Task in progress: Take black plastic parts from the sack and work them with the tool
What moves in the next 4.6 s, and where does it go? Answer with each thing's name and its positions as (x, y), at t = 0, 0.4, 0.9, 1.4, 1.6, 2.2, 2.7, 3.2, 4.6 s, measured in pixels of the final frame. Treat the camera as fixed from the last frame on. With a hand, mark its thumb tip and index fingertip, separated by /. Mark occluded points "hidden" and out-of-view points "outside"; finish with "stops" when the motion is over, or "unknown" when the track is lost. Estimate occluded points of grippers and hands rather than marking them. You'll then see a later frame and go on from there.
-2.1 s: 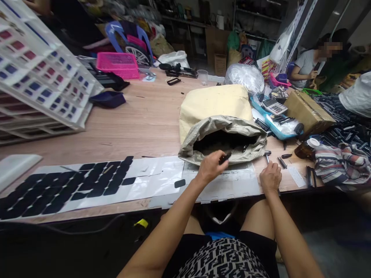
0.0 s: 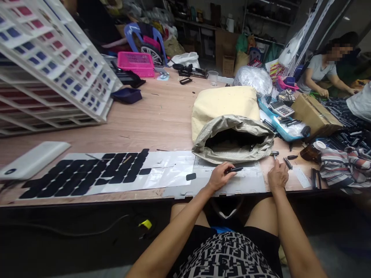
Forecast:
small metal hammer: (275, 159) (274, 159) (274, 159) (274, 158) (274, 158) (242, 177) (240, 179) (281, 167) (272, 156)
black plastic part: hidden hidden hidden (234, 161) (232, 174) (232, 174) (232, 173) (234, 173) hidden
left hand: (235, 176)/(234, 174) (229, 208)/(227, 210) (235, 143)/(232, 146) (234, 162)/(232, 160) (231, 176)/(230, 173) (232, 176)/(232, 172) (232, 176)/(232, 172) (232, 175)/(232, 172) (214, 147)/(210, 148)
right hand: (276, 167)/(277, 160) (274, 168)/(276, 161) (274, 167)/(276, 161) (273, 167)/(276, 161) (276, 167)/(277, 161) (246, 187)/(243, 178) (247, 189)/(243, 180) (283, 175)/(283, 168) (271, 162)/(273, 157)

